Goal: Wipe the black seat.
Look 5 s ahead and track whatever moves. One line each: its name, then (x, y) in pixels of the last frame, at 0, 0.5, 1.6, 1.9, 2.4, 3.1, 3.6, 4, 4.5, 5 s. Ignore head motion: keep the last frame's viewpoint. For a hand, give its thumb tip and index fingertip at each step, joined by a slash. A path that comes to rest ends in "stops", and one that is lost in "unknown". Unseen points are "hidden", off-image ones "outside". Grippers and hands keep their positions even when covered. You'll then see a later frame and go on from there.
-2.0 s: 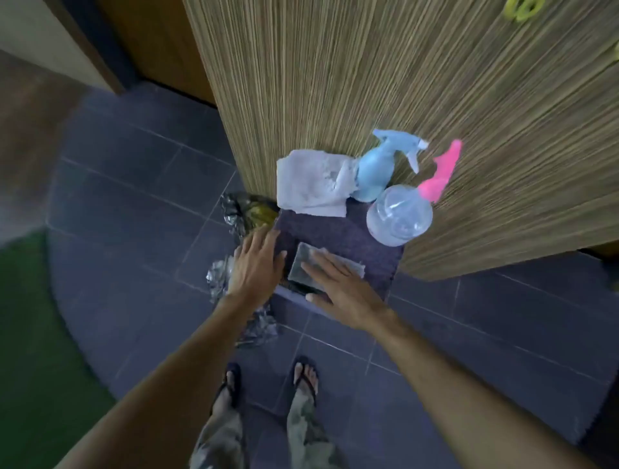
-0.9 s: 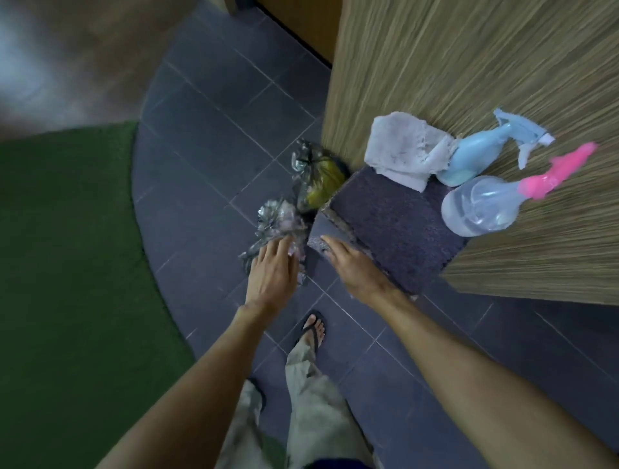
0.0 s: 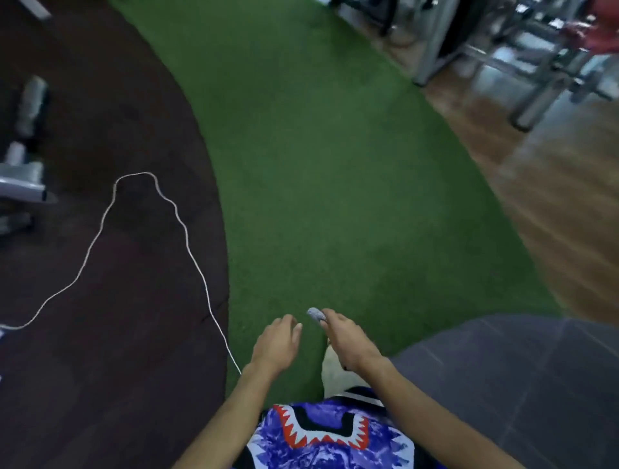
small folded gray rag: (317, 315) (257, 186) (116, 19) outside outside outside outside outside outside outside
left hand: (299, 325)/(294, 329) (245, 197)/(245, 208) (103, 30)/(107, 40) outside/(84, 10) outside outside outside outside outside outside
right hand: (323, 324)/(322, 320) (260, 185)/(263, 192) (120, 19)/(128, 29) outside/(98, 3) outside outside outside outside outside outside

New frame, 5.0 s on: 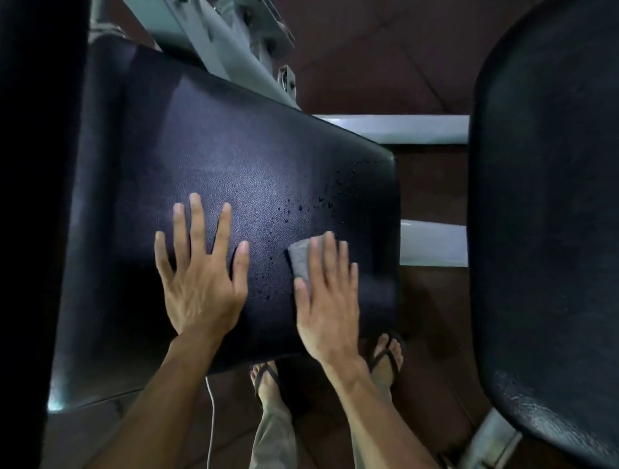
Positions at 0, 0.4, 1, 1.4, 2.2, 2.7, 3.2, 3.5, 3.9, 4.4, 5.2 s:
small folded gray rag: (311, 263) (301, 212) (301, 230) (366, 164) (272, 218) (280, 241) (253, 251) (275, 143) (262, 269) (296, 227) (353, 284)
left hand: (238, 246)/(216, 207) (241, 246)/(218, 206) (242, 248)/(217, 208) (242, 248)/(218, 210) (233, 246)/(216, 209) (306, 245)/(288, 204) (275, 256)/(260, 214) (305, 155)/(283, 114) (283, 266)/(267, 225) (317, 231)/(307, 190) (258, 231)/(234, 191)
right hand: (302, 277)/(320, 241) (293, 227)/(310, 193) (296, 248)/(308, 212) (358, 163)/(377, 149) (264, 235)/(275, 196) (347, 249)/(365, 220) (348, 250)/(366, 220) (347, 249)/(365, 219) (347, 248)/(365, 219) (349, 250)/(365, 220) (341, 281)/(372, 255)

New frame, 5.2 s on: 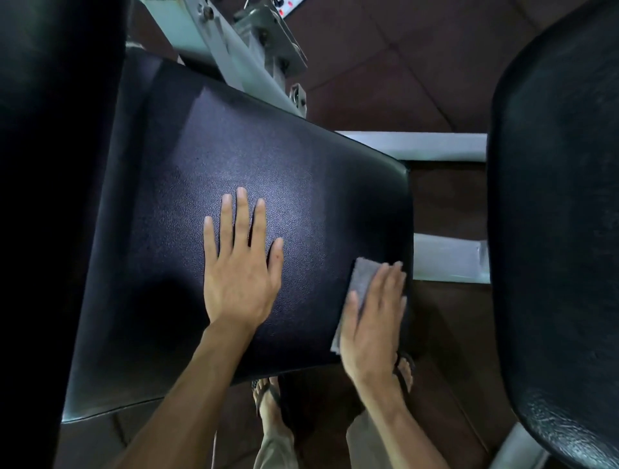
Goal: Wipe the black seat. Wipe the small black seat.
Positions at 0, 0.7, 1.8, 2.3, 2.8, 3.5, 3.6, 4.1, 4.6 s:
small folded gray rag: (368, 295) (328, 270) outside hidden hidden hidden hidden outside outside
left hand: (274, 238)/(252, 198) (276, 239)/(254, 200) outside unknown
right hand: (356, 291)/(387, 265) (317, 274)/(333, 236) outside unknown

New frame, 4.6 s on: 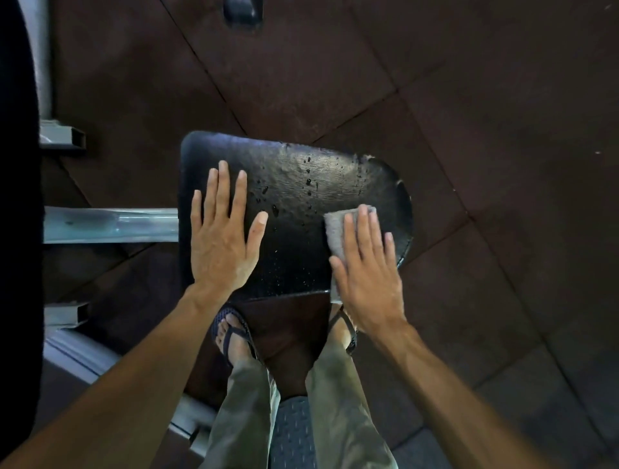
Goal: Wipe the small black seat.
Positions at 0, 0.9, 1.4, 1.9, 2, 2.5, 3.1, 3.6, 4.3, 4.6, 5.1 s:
small folded gray rag: (348, 244) (298, 218) (309, 222) (277, 240) (302, 209) (257, 243) (313, 214) (355, 179) (371, 444) outside outside
left hand: (258, 212)/(236, 175) (255, 210)/(236, 174) (336, 228)/(319, 192) (307, 250)/(291, 212) (322, 218)/(316, 181) (295, 251)/(275, 215) (260, 224)/(243, 190) (262, 223)/(243, 190) outside/(276, 412) outside outside
right hand: (338, 255)/(355, 217) (293, 234)/(302, 194) (368, 215)/(374, 184) (361, 217)/(374, 184) (362, 217)/(375, 184) (362, 216)/(375, 185) (294, 226)/(314, 190) (325, 186)/(358, 152) outside/(383, 419) outside outside

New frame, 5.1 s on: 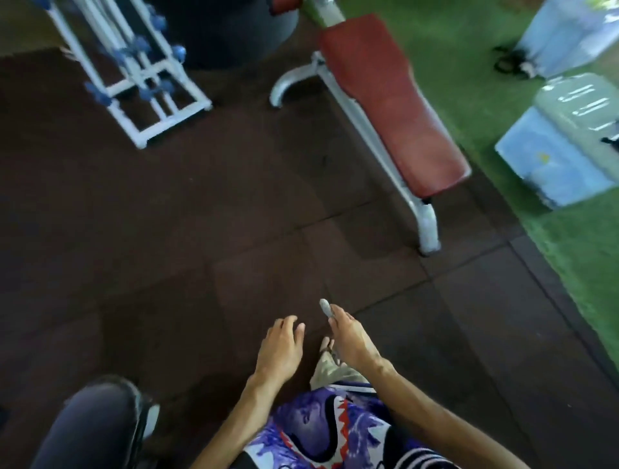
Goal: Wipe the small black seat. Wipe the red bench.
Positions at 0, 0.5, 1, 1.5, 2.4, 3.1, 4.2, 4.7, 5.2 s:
small folded gray rag: (326, 309) (399, 222) (428, 149) (434, 144) (446, 146) (422, 163) (403, 113) (392, 112) (381, 106)
left hand: (305, 322)/(299, 316) (373, 223)/(366, 225) (406, 130)/(400, 135) (418, 120)/(418, 120) (415, 128)/(424, 118) (416, 126)/(423, 118) (412, 116)/(419, 106) (396, 113)/(407, 107) (385, 106)/(397, 100)
right hand: (336, 316)/(333, 309) (400, 226)/(396, 227) (428, 151)/(424, 148) (433, 144)/(438, 143) (433, 141)/(446, 143) (413, 163)/(424, 159) (434, 157)/(449, 157) (425, 145)/(440, 146) (416, 129)/(429, 129)

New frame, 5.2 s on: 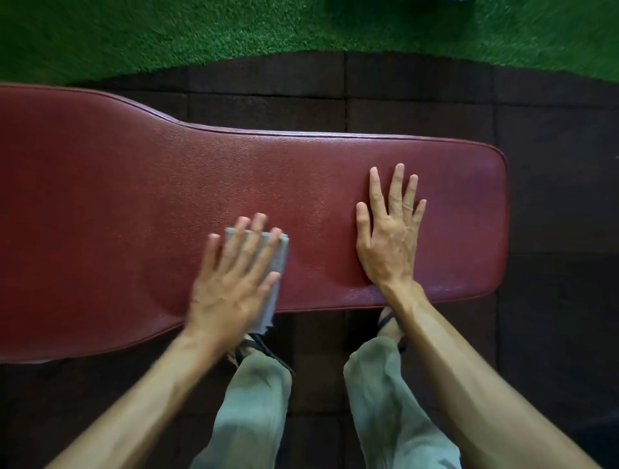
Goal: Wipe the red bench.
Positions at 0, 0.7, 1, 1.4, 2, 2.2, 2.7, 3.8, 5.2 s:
small folded gray rag: (256, 273) (169, 217) (240, 222) (125, 167) (16, 158) (102, 220) (16, 189) (12, 190) (349, 213)
left hand: (259, 258)/(257, 215) (179, 199)/(160, 155) (247, 226)/(241, 182) (142, 151)/(129, 104) (43, 139)/(15, 90) (105, 223)/(102, 177) (23, 170)/(8, 121) (47, 170)/(14, 122) (363, 208)/(359, 168)
right hand: (359, 207)/(373, 174) (306, 215)/(318, 179) (296, 206)/(308, 171) (235, 202)/(252, 167) (166, 205)/(180, 167) (161, 203)/(177, 166) (124, 208)/(140, 168) (211, 222)/(222, 185) (411, 231)/(428, 197)

